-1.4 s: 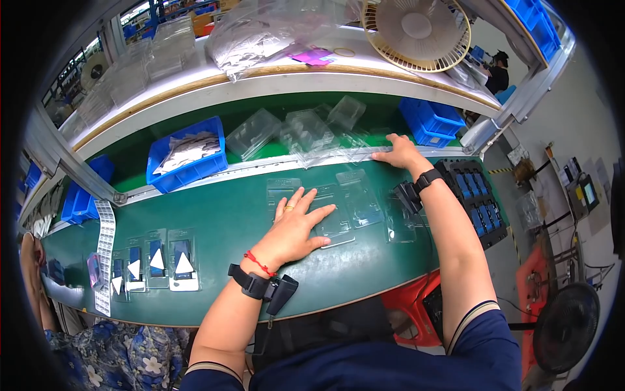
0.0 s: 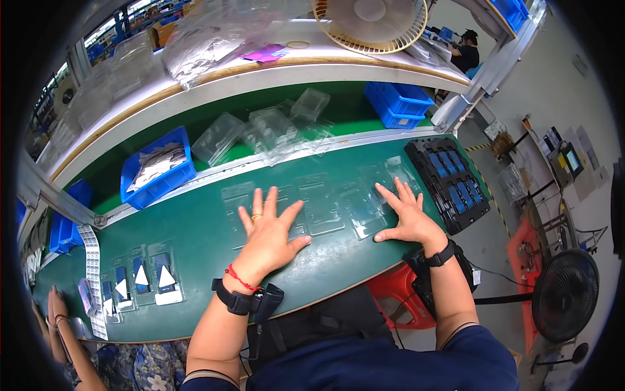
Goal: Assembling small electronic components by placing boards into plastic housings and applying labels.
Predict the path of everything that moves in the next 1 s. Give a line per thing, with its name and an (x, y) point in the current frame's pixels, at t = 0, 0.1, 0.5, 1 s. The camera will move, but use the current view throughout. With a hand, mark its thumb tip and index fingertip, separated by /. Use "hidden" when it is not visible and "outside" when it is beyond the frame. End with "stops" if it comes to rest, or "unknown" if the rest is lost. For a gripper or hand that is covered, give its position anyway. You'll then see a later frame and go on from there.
clear plastic blister tray: (240, 212) (238, 211) (229, 218) (226, 216)
clear plastic blister tray: (283, 212) (280, 212) (274, 214) (270, 225)
clear plastic blister tray: (359, 209) (354, 205) (343, 206) (338, 207)
clear plastic blister tray: (382, 194) (376, 191) (369, 193) (367, 191)
left hand: (307, 243)/(302, 207) (305, 244)/(291, 203) (291, 235)/(278, 200) (278, 222)/(271, 196)
right hand: (377, 245)/(380, 187) (372, 239)/(375, 186) (378, 221)/(385, 181) (467, 183)/(474, 180)

